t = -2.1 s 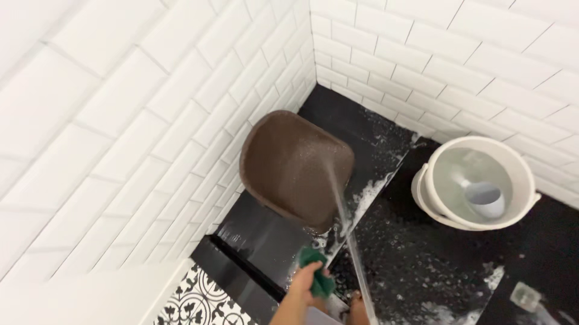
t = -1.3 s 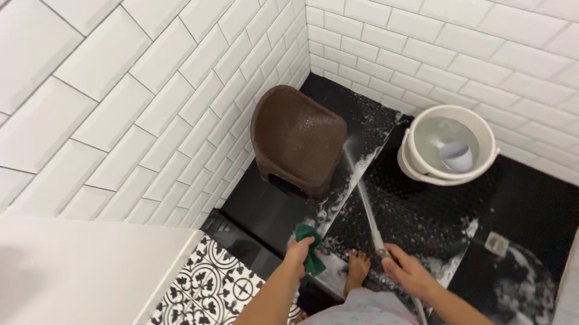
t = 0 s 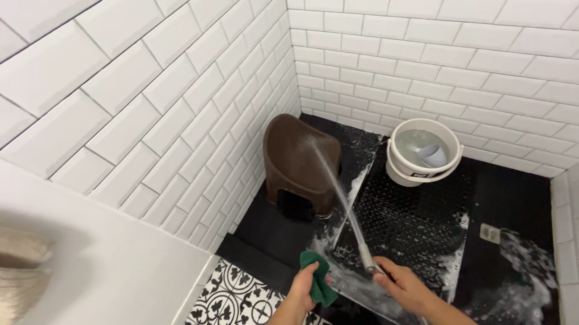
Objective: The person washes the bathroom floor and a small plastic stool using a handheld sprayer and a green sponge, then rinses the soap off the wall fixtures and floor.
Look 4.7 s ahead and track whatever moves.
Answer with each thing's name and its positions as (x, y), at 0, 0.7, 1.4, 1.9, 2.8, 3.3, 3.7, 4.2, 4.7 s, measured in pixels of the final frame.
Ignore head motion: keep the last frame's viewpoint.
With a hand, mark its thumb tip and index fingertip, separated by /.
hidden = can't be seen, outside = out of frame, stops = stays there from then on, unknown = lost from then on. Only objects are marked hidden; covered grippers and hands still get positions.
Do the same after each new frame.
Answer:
green scouring sponge: (318, 278) (374, 285) (372, 308) (361, 320) (380, 317) (377, 318) (379, 318) (377, 310) (359, 304)
handheld metal sprayer with hose: (369, 261) (422, 256) (427, 311) (389, 316) outside outside outside (426, 312) outside
left hand: (316, 262)/(321, 266) (371, 268)/(379, 276) (368, 291)/(375, 300) (362, 299)/(366, 309) (387, 302)/(384, 307) (384, 302)/(383, 307) (386, 302)/(384, 307) (382, 293)/(384, 303) (360, 288)/(362, 296)
right hand: (374, 277)/(367, 266) (428, 268)/(419, 258) (439, 322)/(429, 315) outside/(394, 319) outside outside outside outside/(430, 312) outside

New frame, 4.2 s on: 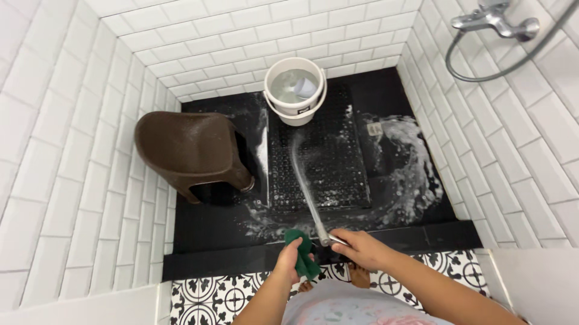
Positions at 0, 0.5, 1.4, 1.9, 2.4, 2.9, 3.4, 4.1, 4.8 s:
green scouring sponge: (302, 254) (286, 259) (275, 263) (275, 264) (278, 276) (279, 283) (282, 285) (293, 283) (313, 277)
handheld metal sprayer with hose: (328, 237) (314, 265) (292, 225) (292, 245) (306, 258) (292, 231) (297, 212) (317, 213) (395, 221)
left hand: (300, 238)/(306, 243) (281, 245)/(287, 249) (268, 248)/(276, 254) (270, 247)/(279, 251) (276, 259)/(282, 262) (276, 267)/(280, 270) (278, 269)/(281, 273) (290, 267)/(293, 269) (313, 262)/(310, 264)
right hand: (335, 247)/(333, 235) (322, 274)/(318, 265) (298, 235)/(297, 223) (299, 253)/(297, 240) (311, 265)/(311, 260) (294, 235)/(291, 242) (296, 212)/(294, 221) (318, 214)/(315, 221) (393, 222)/(389, 229)

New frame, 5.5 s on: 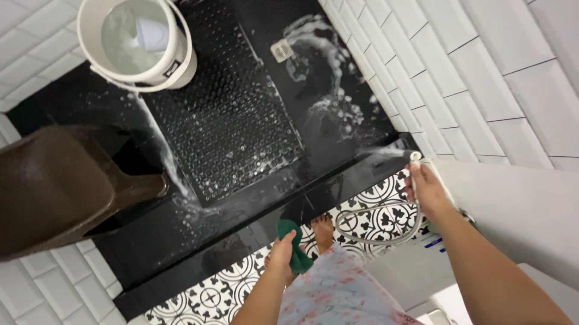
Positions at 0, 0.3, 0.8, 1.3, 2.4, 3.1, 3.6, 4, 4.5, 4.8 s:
green scouring sponge: (294, 246) (297, 247) (296, 249) (291, 255) (342, 222) (404, 217) (387, 225) (367, 237) (364, 215) (372, 209)
handheld metal sprayer with hose: (415, 163) (413, 165) (385, 190) (376, 211) outside outside outside outside outside outside
left hand: (292, 230)/(291, 232) (297, 230)/(296, 232) (294, 234)/(296, 236) (286, 240)/(289, 238) (339, 202)/(348, 207) (409, 195)/(415, 204) (392, 204)/(397, 212) (370, 216)/(374, 222) (364, 194)/(370, 200) (371, 188)/(376, 192)
right hand: (411, 167)/(402, 172) (413, 169)/(405, 172) (387, 196)/(389, 187) (379, 221)/(381, 207) outside/(568, 222) outside outside outside/(571, 269) outside outside

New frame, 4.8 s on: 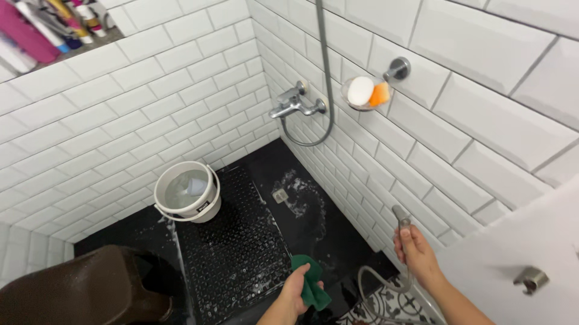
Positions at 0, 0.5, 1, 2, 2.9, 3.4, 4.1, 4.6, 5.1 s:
green scouring sponge: (311, 283) (311, 274) (310, 268) (284, 191) (283, 134) (287, 120) (290, 97) (289, 101) (292, 105)
handheld metal sprayer with hose: (403, 219) (376, 187) (364, 177) (346, 162) (302, 173) (291, 163) (315, 158) (315, 154) (310, 151)
left hand: (306, 264)/(314, 270) (303, 257)/(313, 262) (300, 253)/(310, 255) (266, 180)/(280, 178) (293, 122)/(290, 129) (294, 128)/(284, 126) (301, 110)/(303, 94) (298, 115)/(301, 98) (297, 116)/(304, 96)
right hand: (404, 228)/(395, 234) (378, 196)/(371, 199) (368, 187)/(359, 191) (351, 168)/(346, 175) (301, 177)/(302, 175) (290, 167)/(292, 167) (313, 163)/(315, 162) (315, 160)/(315, 157) (309, 157)/(310, 155)

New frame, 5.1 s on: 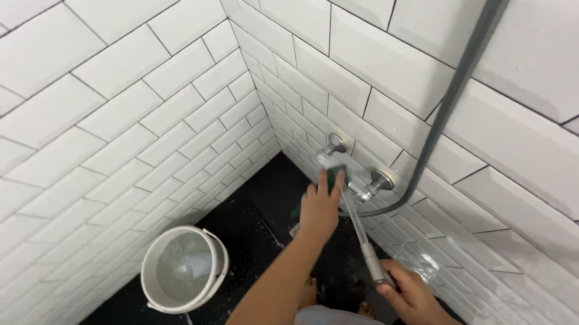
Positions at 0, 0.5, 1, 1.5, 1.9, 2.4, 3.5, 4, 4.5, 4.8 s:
green scouring sponge: (327, 183) (340, 162) (349, 172) (321, 156) (322, 162) (333, 162) (319, 191) (331, 159) (333, 176) (326, 168)
handheld metal sprayer with hose: (375, 266) (357, 264) (354, 257) (354, 255) (340, 252) (344, 249) (351, 250) (349, 246) (351, 250) (346, 248)
left hand: (336, 197)/(345, 170) (347, 164)/(336, 164) (355, 188)/(355, 164) (339, 169)/(329, 146) (327, 162)/(325, 160) (343, 165)/(339, 174) (343, 170)/(337, 170) (336, 171)/(329, 156) (347, 172)/(343, 174) (339, 171)/(325, 162)
right hand: (379, 285)/(375, 269) (359, 282)/(356, 267) (355, 274)/(352, 260) (353, 270)/(353, 257) (343, 268)/(343, 255) (344, 267)/(344, 251) (350, 267)/(350, 252) (348, 262)/(350, 245) stops

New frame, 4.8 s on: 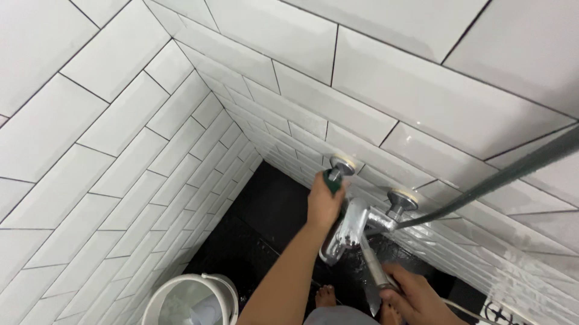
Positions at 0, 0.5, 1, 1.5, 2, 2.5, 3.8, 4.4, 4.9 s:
green scouring sponge: (332, 182) (337, 231) (329, 236) (325, 239) (381, 243) (401, 212) (402, 241) (380, 248) (321, 293)
handheld metal sprayer with hose: (377, 272) (370, 278) (380, 291) (396, 313) (424, 293) (438, 297) (435, 297) (426, 316) (426, 283)
left hand: (347, 184)/(329, 175) (346, 256)/(334, 221) (355, 271)/(332, 227) (326, 251)/(311, 227) (380, 259)/(377, 229) (390, 235)/(402, 209) (388, 250)/(386, 236) (375, 233)/(360, 232) (296, 281)/(294, 281)
right hand: (383, 292)/(379, 269) (381, 300)/(373, 280) (391, 314)/(382, 288) outside/(396, 312) (432, 319)/(424, 291) (445, 323)/(437, 297) (445, 320)/(433, 303) outside/(428, 323) (435, 296)/(428, 297)

